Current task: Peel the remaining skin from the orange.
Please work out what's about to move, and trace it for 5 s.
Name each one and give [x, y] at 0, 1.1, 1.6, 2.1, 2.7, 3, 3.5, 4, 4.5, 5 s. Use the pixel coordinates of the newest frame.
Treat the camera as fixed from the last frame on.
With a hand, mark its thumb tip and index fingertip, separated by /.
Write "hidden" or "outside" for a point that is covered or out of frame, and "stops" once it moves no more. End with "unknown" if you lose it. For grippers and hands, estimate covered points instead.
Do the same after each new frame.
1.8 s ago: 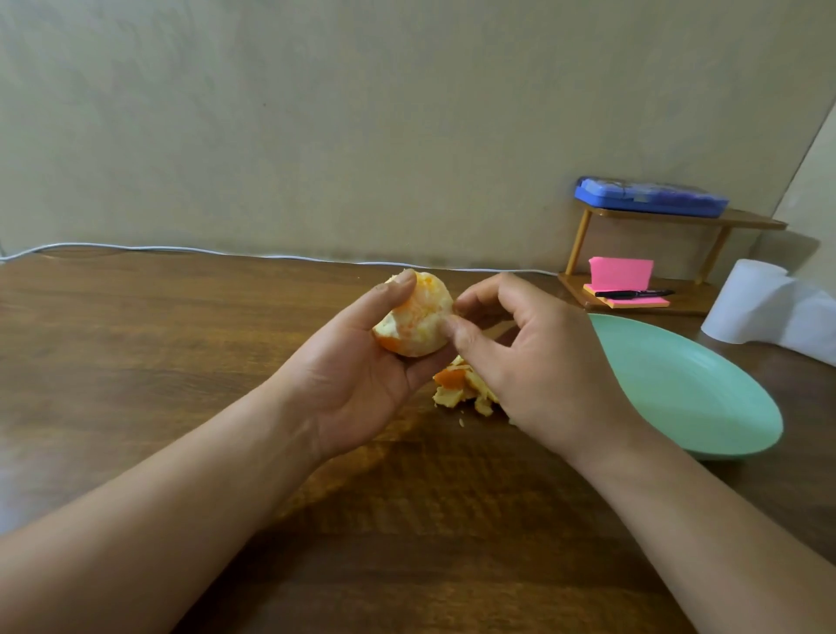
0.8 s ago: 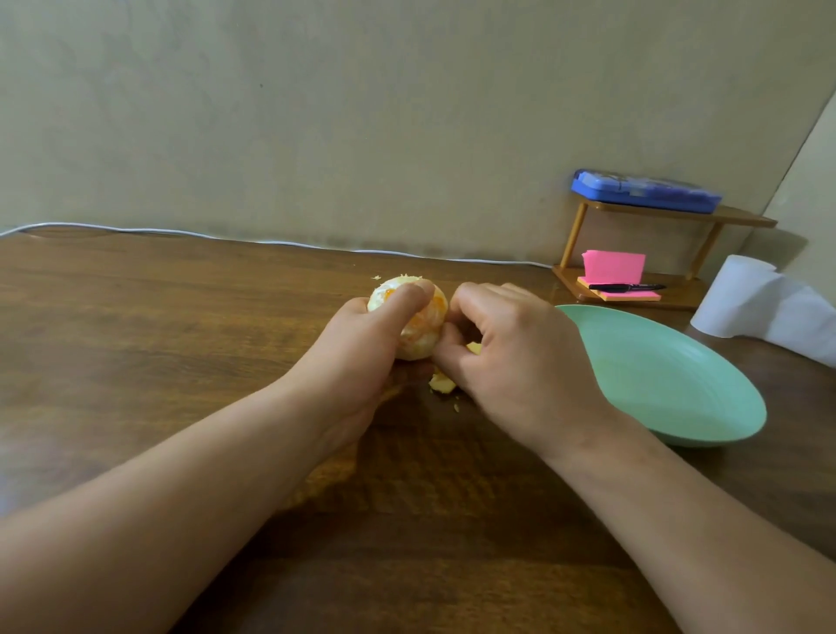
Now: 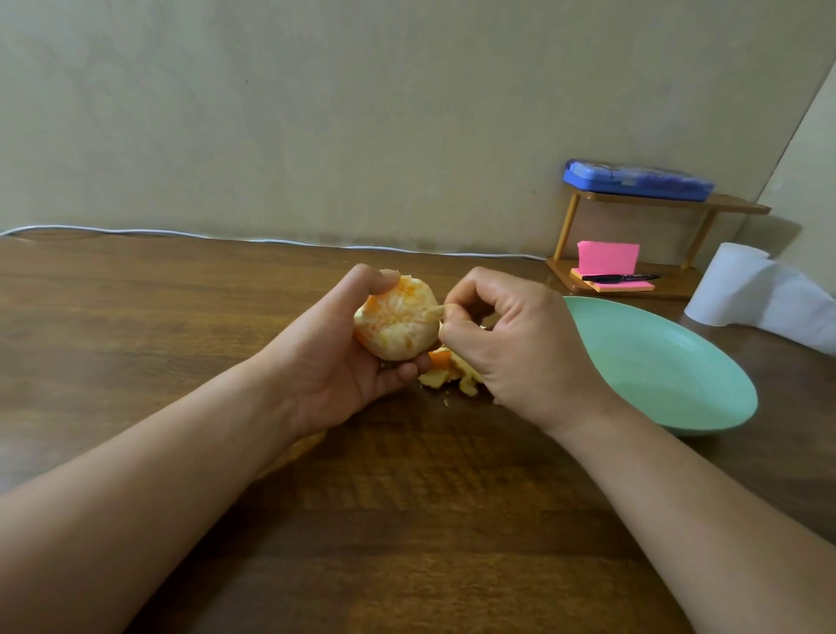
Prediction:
left hand: [404, 286]/[428, 308] [390, 279]/[419, 309] [402, 287]/[425, 312] [390, 280]/[422, 310] [408, 283]/[422, 302] [420, 289]/[437, 319] [421, 290]/[438, 319] [419, 288]/[436, 316] [424, 292]/[443, 320] [418, 287]/[432, 311]
right hand: [447, 312]/[448, 331] [467, 317]/[448, 319] [428, 321]/[438, 327] [460, 327]/[449, 322] [427, 320]/[440, 329] [427, 329]/[445, 339] [443, 319]/[444, 338] [437, 315]/[439, 328] [443, 318]/[449, 332] [437, 320]/[440, 328]

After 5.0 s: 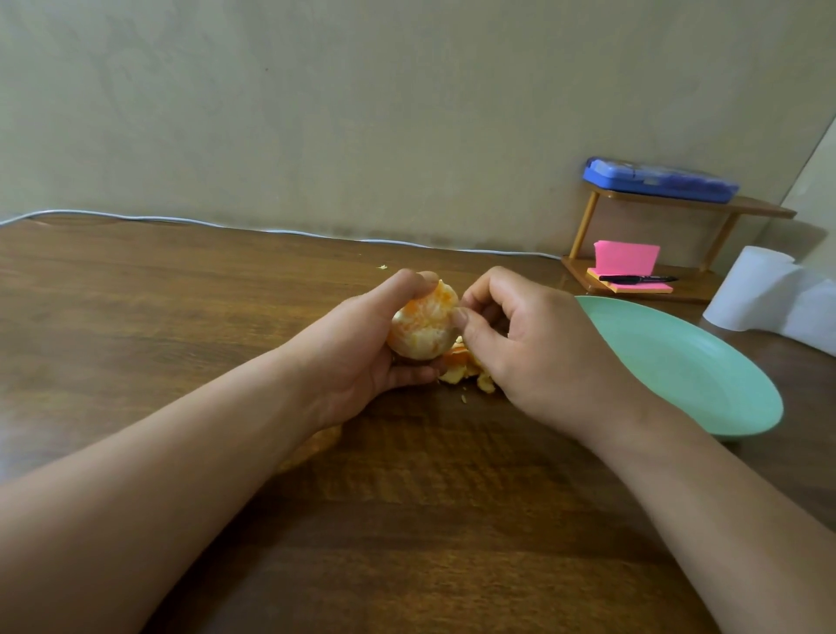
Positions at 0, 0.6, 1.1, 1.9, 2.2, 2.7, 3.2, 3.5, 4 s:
left hand: [440, 281]/[453, 306] [430, 278]/[458, 308] [428, 277]/[453, 306] [445, 291]/[461, 320] [444, 291]/[461, 320] [441, 290]/[459, 317] [439, 284]/[444, 302] [448, 283]/[419, 283] [441, 290]/[448, 308]
right hand: [459, 315]/[462, 323] [485, 300]/[485, 314] [488, 319]/[481, 310] [463, 319]/[466, 337] [454, 320]/[466, 336] [468, 308]/[469, 335] [453, 325]/[461, 333] [456, 327]/[468, 341] [471, 323]/[480, 338]

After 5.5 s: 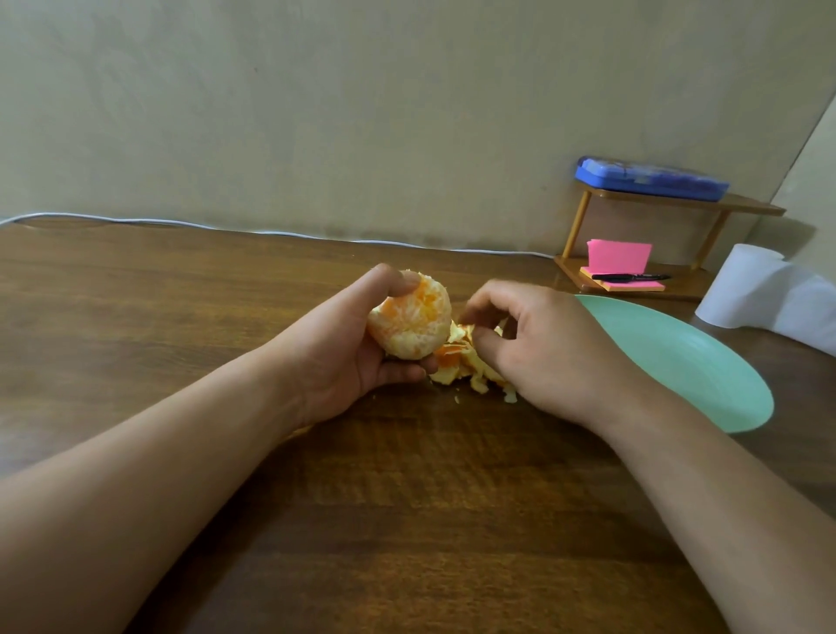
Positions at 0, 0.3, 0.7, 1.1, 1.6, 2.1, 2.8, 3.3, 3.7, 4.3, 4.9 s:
left hand: [417, 283]/[435, 305] [418, 285]/[437, 304] [423, 289]/[439, 308] [419, 283]/[440, 308] [425, 294]/[451, 319] [418, 284]/[444, 309] [422, 282]/[453, 308] [413, 280]/[439, 303] [418, 284]/[441, 305] [424, 292]/[447, 312] [404, 272]/[451, 296]
right hand: [469, 331]/[461, 329] [452, 308]/[451, 322] [454, 312]/[453, 326] [456, 307]/[454, 328] [456, 318]/[464, 337] [458, 309]/[455, 313] [466, 305]/[461, 314] [486, 296]/[488, 340] [453, 307]/[451, 308] [460, 314]/[460, 321] [490, 288]/[465, 304]

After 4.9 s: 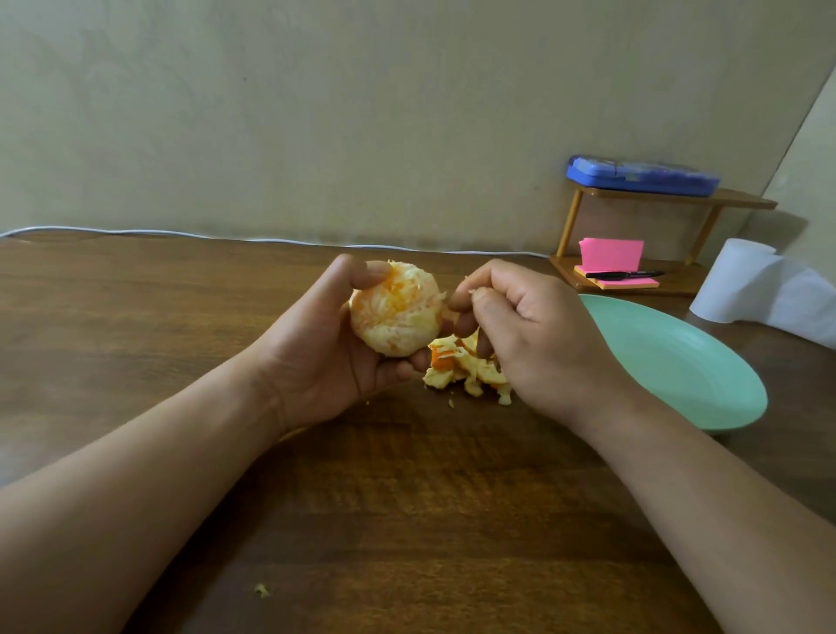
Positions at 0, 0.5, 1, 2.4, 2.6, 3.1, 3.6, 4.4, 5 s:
left hand: [393, 278]/[441, 300] [421, 293]/[433, 314] [401, 284]/[439, 311] [419, 289]/[423, 295] [409, 286]/[431, 306] [414, 283]/[415, 286] [395, 264]/[429, 286] [390, 265]/[434, 297] [399, 271]/[433, 300]
right hand: [480, 292]/[456, 308] [449, 324]/[452, 328] [466, 317]/[460, 324] [432, 329]/[452, 347] [443, 327]/[450, 346] [437, 325]/[446, 343] [462, 304]/[473, 329] [462, 319]/[452, 319] [435, 318]/[441, 328]

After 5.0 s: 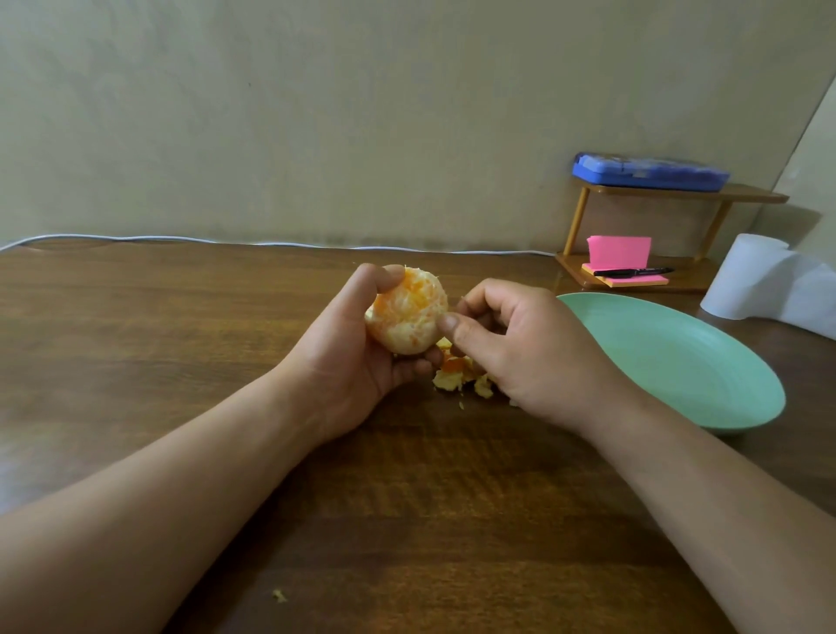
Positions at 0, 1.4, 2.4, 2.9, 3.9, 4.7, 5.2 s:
left hand: [407, 274]/[441, 302] [396, 268]/[430, 291] [416, 279]/[428, 290] [427, 288]/[436, 290] [430, 287]/[429, 283] [432, 289]/[400, 247] [406, 272]/[419, 289]
right hand: [444, 320]/[450, 330] [450, 311]/[458, 330] [450, 312]/[452, 313] [464, 312]/[463, 324] [459, 324]/[457, 327] [446, 325]/[449, 336] [459, 319]/[450, 326]

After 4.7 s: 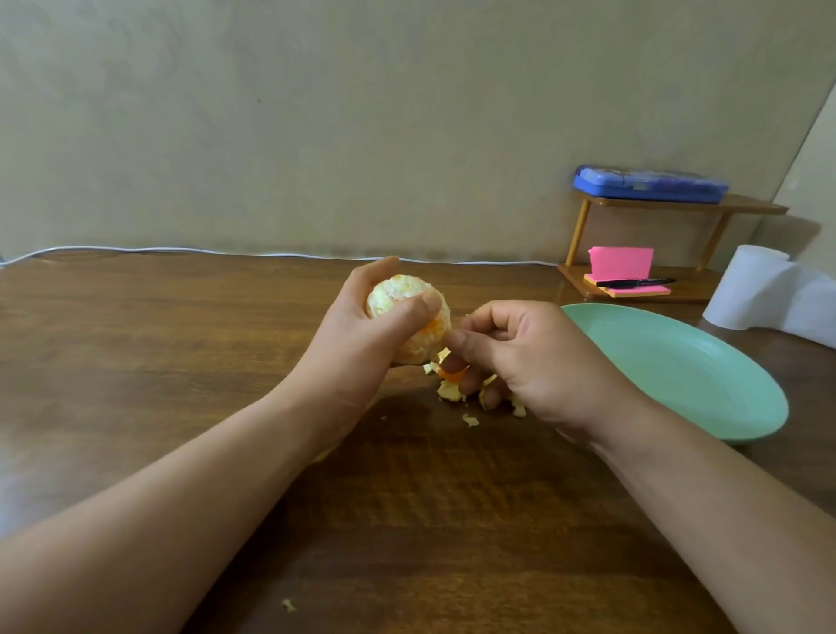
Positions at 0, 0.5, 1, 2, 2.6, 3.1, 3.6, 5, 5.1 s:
left hand: [437, 302]/[406, 260] [412, 285]/[424, 301] [435, 291]/[405, 273] [420, 275]/[401, 281] [433, 289]/[400, 269] [425, 280]/[410, 283] [426, 284]/[404, 278] [408, 278]/[426, 297] [413, 278]/[424, 296]
right hand: [450, 336]/[453, 347] [464, 331]/[454, 338] [444, 336]/[452, 348] [458, 320]/[445, 342] [450, 332]/[447, 340] [454, 327]/[448, 338] [450, 330]/[446, 339] stops

